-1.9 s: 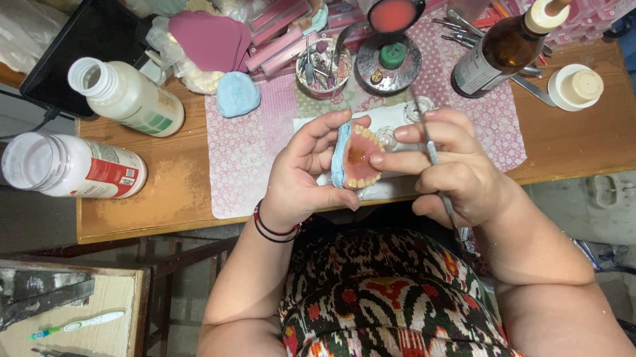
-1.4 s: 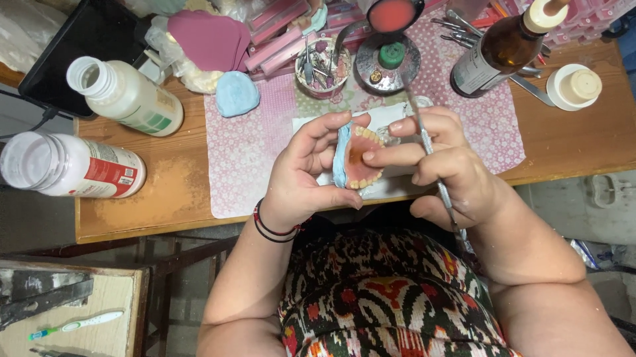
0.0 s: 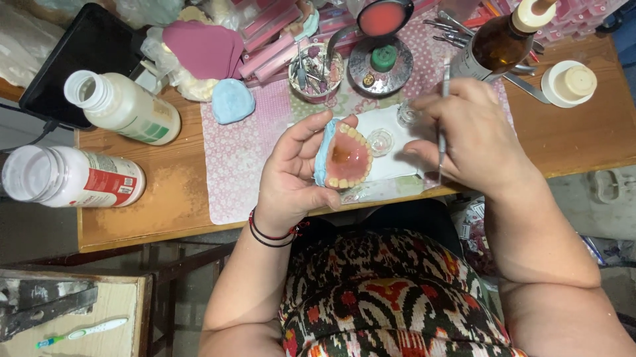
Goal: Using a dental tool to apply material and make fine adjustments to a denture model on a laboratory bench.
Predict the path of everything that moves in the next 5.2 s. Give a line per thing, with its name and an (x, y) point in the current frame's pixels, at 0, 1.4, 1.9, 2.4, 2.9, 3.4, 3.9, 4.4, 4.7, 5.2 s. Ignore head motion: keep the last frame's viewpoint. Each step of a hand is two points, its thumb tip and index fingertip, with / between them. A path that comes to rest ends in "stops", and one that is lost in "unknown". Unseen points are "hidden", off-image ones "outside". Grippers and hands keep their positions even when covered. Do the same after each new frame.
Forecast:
pink denture on blue cast: (344, 155) (345, 159) (347, 160) (349, 159) (347, 160) (349, 167) (350, 171) (347, 171) (328, 158) (370, 199)
double-ended metal dental spatula: (443, 121) (416, 165) (411, 167) (444, 164) (428, 169) (510, 131) (497, 140) (495, 138) (483, 140) (444, 147)
left hand: (338, 205)/(325, 117) (346, 208)/(332, 124) (347, 208)/(339, 121) (347, 205)/(336, 122) (343, 207)/(336, 122) (349, 218)/(334, 122) (349, 214)/(333, 132) (349, 222)/(327, 138) (341, 208)/(304, 112) (370, 251)/(376, 166)
right hand: (409, 156)/(423, 131) (406, 244)/(407, 198) (397, 226)/(400, 185) (429, 219)/(429, 177) (415, 231)/(417, 190) (493, 124)/(486, 88) (475, 126)/(442, 110) (453, 119)/(449, 109) (448, 129)/(436, 108) (415, 138)/(414, 141)

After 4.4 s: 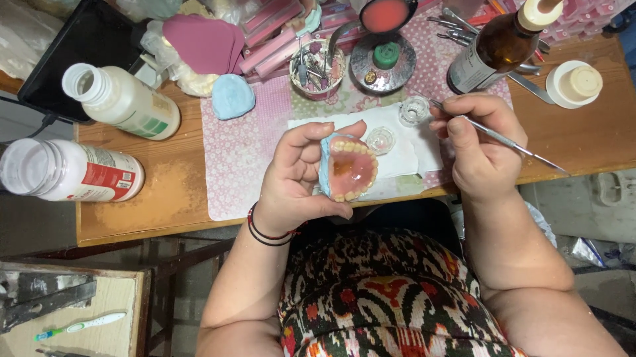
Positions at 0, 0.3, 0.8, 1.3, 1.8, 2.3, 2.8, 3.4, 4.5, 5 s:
pink denture on blue cast: (348, 168) (329, 155) (370, 196) (373, 196) (364, 195) (342, 148) (338, 152) (330, 155) (330, 149) (331, 146)
double-ended metal dental spatula: (499, 137) (486, 138) (447, 145) (447, 125) (475, 113) (488, 121) (484, 148) (438, 146) (440, 154) (409, 177)
left hand: (349, 220)/(328, 134) (341, 205)/(305, 107) (369, 249)/(378, 164) (371, 250)/(382, 166) (361, 249)/(371, 161) (362, 187)/(329, 116) (359, 189)/(324, 125) (354, 188)/(314, 136) (353, 180)/(316, 128) (354, 176)/(318, 130)
right hand: (456, 117)/(452, 107) (451, 126)/(440, 105) (418, 135)/(416, 139) (417, 122)/(411, 132) (461, 108)/(448, 112) (460, 114)/(451, 113) (468, 148)/(464, 141) (446, 152)/(440, 143) (452, 161)/(435, 152) (407, 185)/(393, 178)

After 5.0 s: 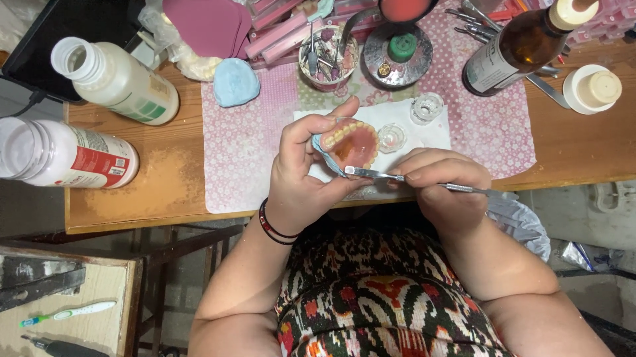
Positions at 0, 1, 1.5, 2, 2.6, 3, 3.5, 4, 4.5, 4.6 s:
pink denture on blue cast: (346, 146) (342, 144) (341, 138) (342, 135) stops
double-ended metal dental spatula: (425, 182) (466, 175) (461, 123) (448, 164) (407, 164) (425, 161) (404, 158) (435, 150) (401, 161) (414, 161)
left hand: (368, 179)/(334, 129) (368, 174)/(329, 124) (366, 170)/(329, 115) (355, 161)/(330, 103) (349, 163)/(335, 100) (356, 162)/(334, 99) (351, 164)/(336, 100) (356, 162)/(336, 102) (351, 164)/(335, 101) (350, 165)/(335, 101)
right hand: (424, 191)/(408, 183) (459, 176)/(444, 172) (436, 137)/(443, 117) (407, 194)/(422, 168) (393, 219)/(394, 185) (391, 211)/(406, 177) (391, 213)/(389, 172) (414, 200)/(420, 166) (388, 217)/(386, 173) (392, 216)/(399, 172)

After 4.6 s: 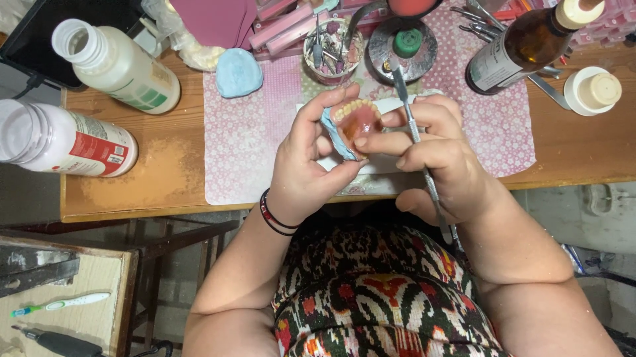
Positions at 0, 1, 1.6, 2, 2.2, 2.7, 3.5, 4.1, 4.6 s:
pink denture on blue cast: (352, 129) (352, 129) (350, 129) (349, 134) (350, 136) (348, 137) (349, 139) (350, 140) (390, 205)
double-ended metal dental spatula: (422, 157) (413, 156) (407, 157) (514, 135) (510, 153) (497, 158) (495, 161) (498, 158) (479, 136)
left hand: (356, 160)/(343, 95) (357, 158)/(346, 95) (355, 157)/(345, 96) (357, 158)/(338, 110) (356, 158)/(339, 113) (353, 157)/(338, 115) (359, 165)/(335, 105) (360, 159)/(338, 106) (371, 230)/(402, 178)
right hand: (399, 211)/(407, 167) (395, 213)/(395, 169) (389, 218)/(388, 168) (500, 135)/(518, 83) (500, 143)/(506, 87) (497, 154)/(451, 131) (493, 158)/(451, 136) (496, 154)/(468, 130) (453, 131)/(445, 131)

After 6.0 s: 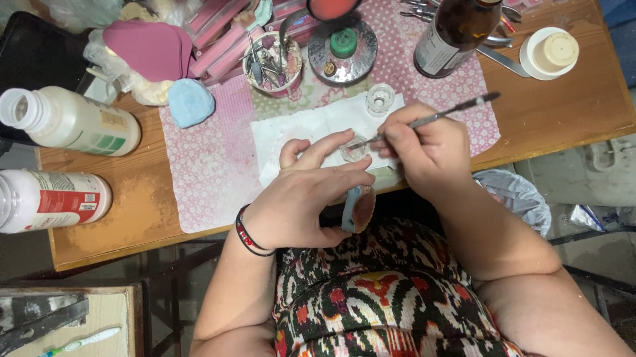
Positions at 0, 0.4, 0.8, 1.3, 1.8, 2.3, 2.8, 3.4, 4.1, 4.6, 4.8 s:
pink denture on blue cast: (359, 208) (357, 205) (347, 197) (310, 156) (310, 156) (308, 157) (309, 155) (311, 154) stops
double-ended metal dental spatula: (422, 122) (428, 99) (471, 97) (447, 139) (407, 141) (409, 144) (423, 147) (406, 99) (377, 154) (379, 148) (392, 137)
left hand: (338, 231)/(361, 193) (340, 230)/(363, 186) (336, 229)/(355, 166) (320, 173)/(296, 135) (327, 172)/(300, 133) (322, 171)/(296, 136) (322, 171)/(295, 135) (320, 173)/(297, 132) (323, 175)/(305, 125) stops
right hand: (391, 122)/(383, 133) (405, 99)/(394, 114) (441, 91)/(425, 94) (440, 139)/(418, 138) (403, 143)/(385, 137) (405, 146)/(389, 141) (412, 149)/(396, 143) (382, 128)/(392, 100) (370, 200)/(372, 175) (370, 200)/(374, 172) (378, 201)/(395, 175)

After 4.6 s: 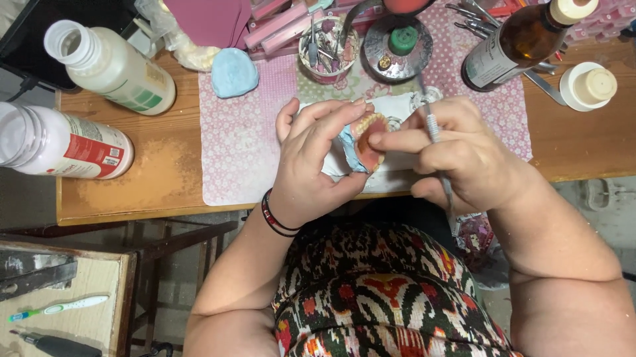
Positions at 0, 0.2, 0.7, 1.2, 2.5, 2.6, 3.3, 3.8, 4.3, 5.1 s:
double-ended metal dental spatula: (436, 144) (451, 135) (429, 151) (462, 140) (424, 149) (425, 150) (434, 159) (430, 159) (450, 147) (440, 162)
right hand: (421, 193)/(424, 168) (431, 194)/(443, 173) (419, 198)/(420, 173) (443, 187)/(451, 172) (407, 194)/(414, 165) (408, 194)/(417, 164) (425, 208)/(427, 176) (421, 206)/(421, 179) (433, 208)/(440, 179) (425, 212)/(430, 184)

